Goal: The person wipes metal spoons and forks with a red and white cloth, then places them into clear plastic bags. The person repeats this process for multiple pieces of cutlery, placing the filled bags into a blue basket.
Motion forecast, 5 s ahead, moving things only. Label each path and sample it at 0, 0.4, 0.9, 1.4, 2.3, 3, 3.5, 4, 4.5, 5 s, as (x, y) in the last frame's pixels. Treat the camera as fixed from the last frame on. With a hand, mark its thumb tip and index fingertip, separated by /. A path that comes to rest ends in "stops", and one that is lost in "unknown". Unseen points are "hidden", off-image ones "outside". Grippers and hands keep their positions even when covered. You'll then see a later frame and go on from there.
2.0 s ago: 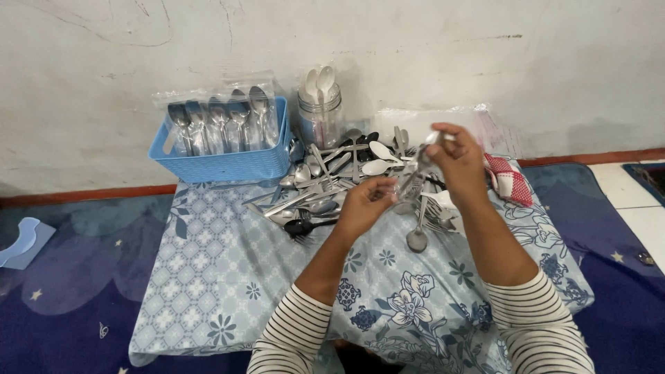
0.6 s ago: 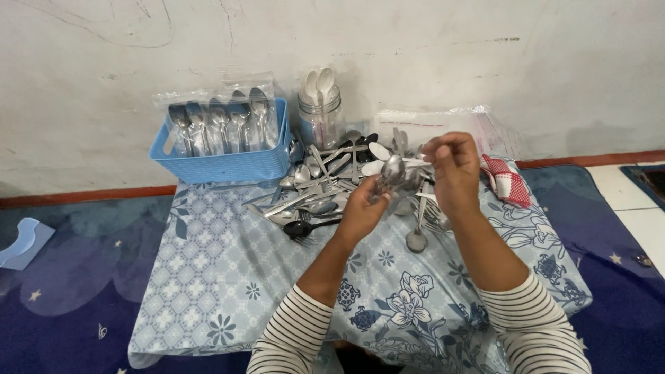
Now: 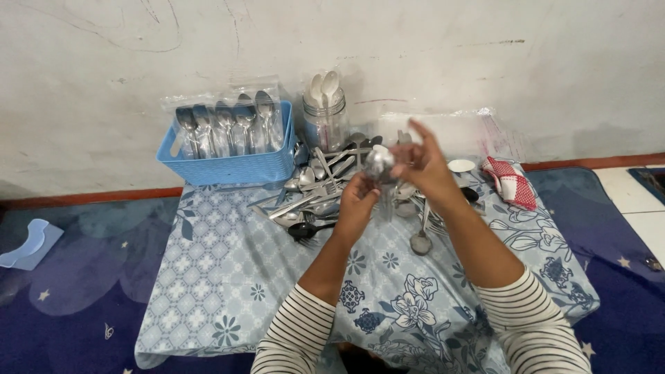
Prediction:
clear plastic bag with metal spoons: (380, 171) (378, 171) (368, 166) (368, 170) (376, 183) (381, 190) (380, 192) (381, 192) (375, 183) (375, 184)
left hand: (379, 192)/(379, 179) (389, 193)/(375, 164) (367, 180)/(362, 160) (371, 186)/(363, 169) (366, 179)/(372, 172) (372, 179)/(373, 166) (369, 182)/(360, 167) (371, 181)/(367, 160) (383, 185)/(349, 142) (382, 195)/(346, 151)
right hand: (389, 172)/(414, 120) (389, 173)/(398, 143) (377, 199)/(378, 186) (376, 189)/(384, 180) (391, 170)/(398, 150) (394, 170)/(409, 160) (395, 174)/(387, 158) (390, 176)/(389, 167) (381, 187)/(385, 166) (383, 192)/(398, 153)

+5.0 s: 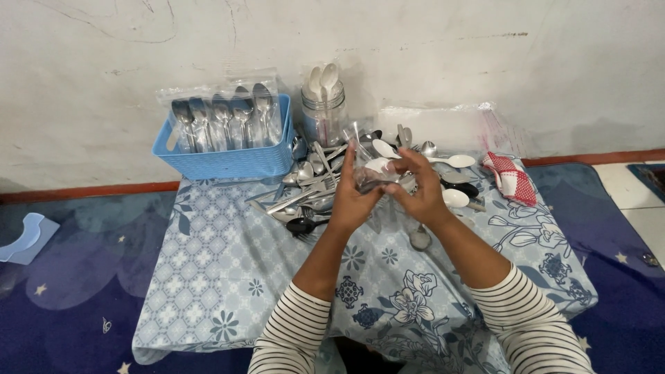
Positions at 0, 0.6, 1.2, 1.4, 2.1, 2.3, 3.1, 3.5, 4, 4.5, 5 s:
clear plastic bag with metal spoons: (376, 179) (379, 182) (380, 185) (380, 187) (380, 189) (379, 191) (382, 191) (341, 157) (245, 111) (251, 126) (250, 125)
red and white checkered cloth: (510, 179) (510, 179) (510, 179) (510, 179) (510, 179) (510, 179) (510, 179) (510, 179) (510, 179) (510, 179) (520, 192)
left hand: (383, 190)/(347, 145) (382, 184)/(341, 138) (378, 180)/(345, 139) (371, 177)/(345, 142) (368, 175)/(372, 162) (372, 179)/(368, 162) (385, 194)/(379, 184) (349, 156)/(340, 156) (250, 111)/(241, 106) (260, 140)/(250, 138) (247, 131)/(225, 127)
right hand: (385, 187)/(400, 148) (400, 175)/(404, 148) (388, 177)/(400, 152) (389, 177)/(395, 158) (391, 174)/(387, 162) (387, 178)/(386, 167) (389, 171)/(394, 163) (401, 157)/(403, 140) (400, 166)/(398, 152) (404, 166)/(400, 156) (481, 164)/(489, 148)

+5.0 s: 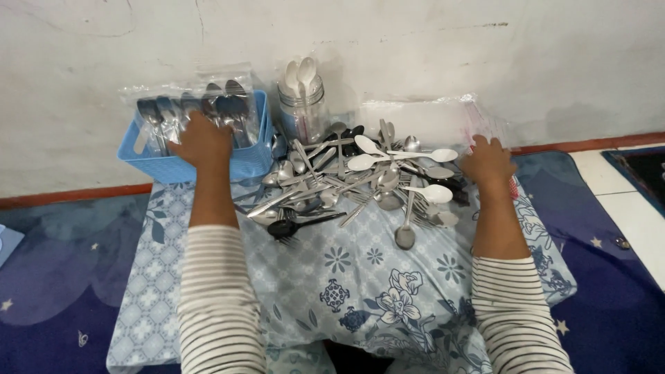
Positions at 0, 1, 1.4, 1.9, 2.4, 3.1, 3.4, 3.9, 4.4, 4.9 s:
red and white checkered cloth: (507, 182) (476, 133) (374, 156) (357, 187) (372, 174) (355, 192) (374, 163) (400, 156) (366, 186) (365, 187)
pair of metal spoons: hidden hidden hidden hidden (345, 213) (345, 213) (345, 214) (342, 202) (342, 169) (352, 162)
left hand: (228, 126)/(204, 123) (375, 196)/(382, 184) (335, 202)/(325, 182) (341, 195)/(343, 191) (331, 186)/(338, 168) (344, 201)/(340, 183) (342, 218)/(342, 204) (344, 200)/(343, 202) (342, 175)/(345, 173) (351, 182)/(353, 177)
right hand: (468, 154)/(476, 138) (472, 146)/(481, 130) (381, 165)/(372, 145) (365, 197)/(347, 174) (375, 177)/(365, 164) (366, 199)/(352, 183) (369, 175)/(369, 153) (387, 151)/(395, 132) (363, 167)/(366, 163) (362, 162)/(366, 159)

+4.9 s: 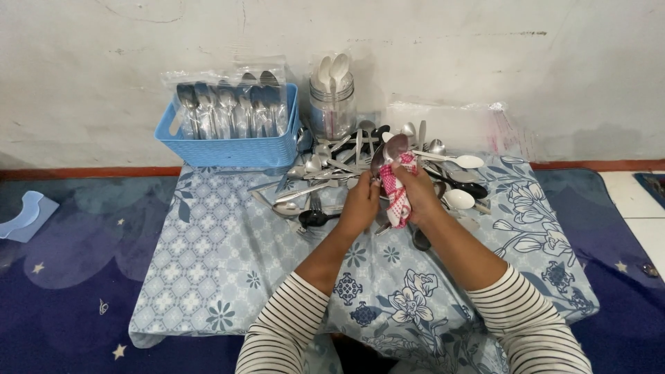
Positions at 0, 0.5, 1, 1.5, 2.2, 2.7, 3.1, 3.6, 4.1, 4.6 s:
red and white checkered cloth: (397, 189) (402, 158) (397, 158) (384, 168) (418, 157) (402, 160) (385, 163) stops
pair of metal spoons: (381, 164) (379, 175) (378, 175) (376, 181) (371, 169) (365, 167) (375, 176) (379, 179) (374, 186) (376, 180)
right hand: (392, 164)/(395, 163) (402, 167)/(402, 146) (396, 169)/(400, 143) (386, 178)/(385, 160) (424, 161)/(418, 143) (412, 174)/(402, 148) (392, 173)/(383, 160) (398, 171)/(387, 156) (390, 175)/(378, 163) (394, 170)/(383, 158)

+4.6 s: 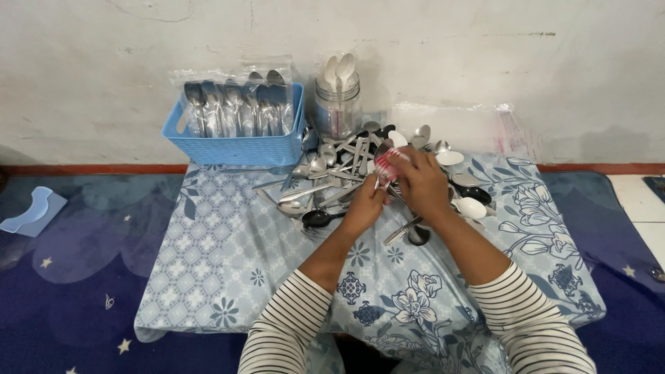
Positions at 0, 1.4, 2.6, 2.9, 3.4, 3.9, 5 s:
red and white checkered cloth: (389, 164) (391, 163) (391, 165) (402, 156) (413, 150) (392, 163) (411, 166)
pair of metal spoons: (381, 181) (386, 183) (385, 181) (388, 178) (401, 184) (380, 186) (374, 168)
left hand: (383, 188)/(388, 185) (388, 193)/(394, 186) (384, 185)/(387, 179) (382, 185)/(387, 179) (398, 198)/(403, 187) (385, 191)/(388, 178) (375, 189)/(378, 175)
right hand: (400, 171)/(389, 159) (400, 173)/(390, 157) (400, 173)/(392, 156) (409, 165)/(402, 147) (416, 160)/(418, 142) (399, 175)/(391, 157) (412, 172)/(407, 152)

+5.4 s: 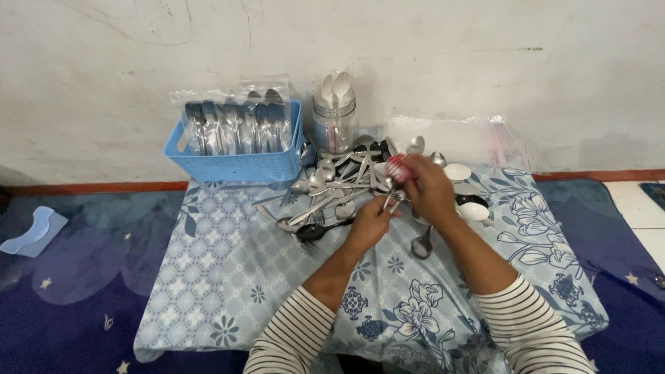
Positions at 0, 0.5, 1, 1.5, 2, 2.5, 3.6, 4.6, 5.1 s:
red and white checkered cloth: (399, 168) (373, 185) (371, 190) (382, 179) (397, 166) (400, 165) (385, 173) (409, 170) (425, 162)
pair of metal spoons: (392, 197) (378, 208) (377, 210) (383, 206) (388, 197) (393, 202) (386, 202) (397, 186) (399, 183)
left hand: (390, 209)/(397, 203) (383, 201)/(387, 186) (383, 213)/(385, 197) (387, 211)/(393, 196) (387, 213)/(394, 190) (395, 217)/(402, 199) (388, 214)/(395, 194) (388, 198)/(400, 202) (383, 198)/(395, 207)
right hand: (406, 178)/(401, 161) (382, 195)/(370, 183) (382, 199)/(369, 186) (391, 183)/(381, 174) (405, 174)/(401, 156) (405, 172)/(403, 155) (395, 178)/(387, 166) (394, 176)/(407, 156) (433, 154)/(434, 150)

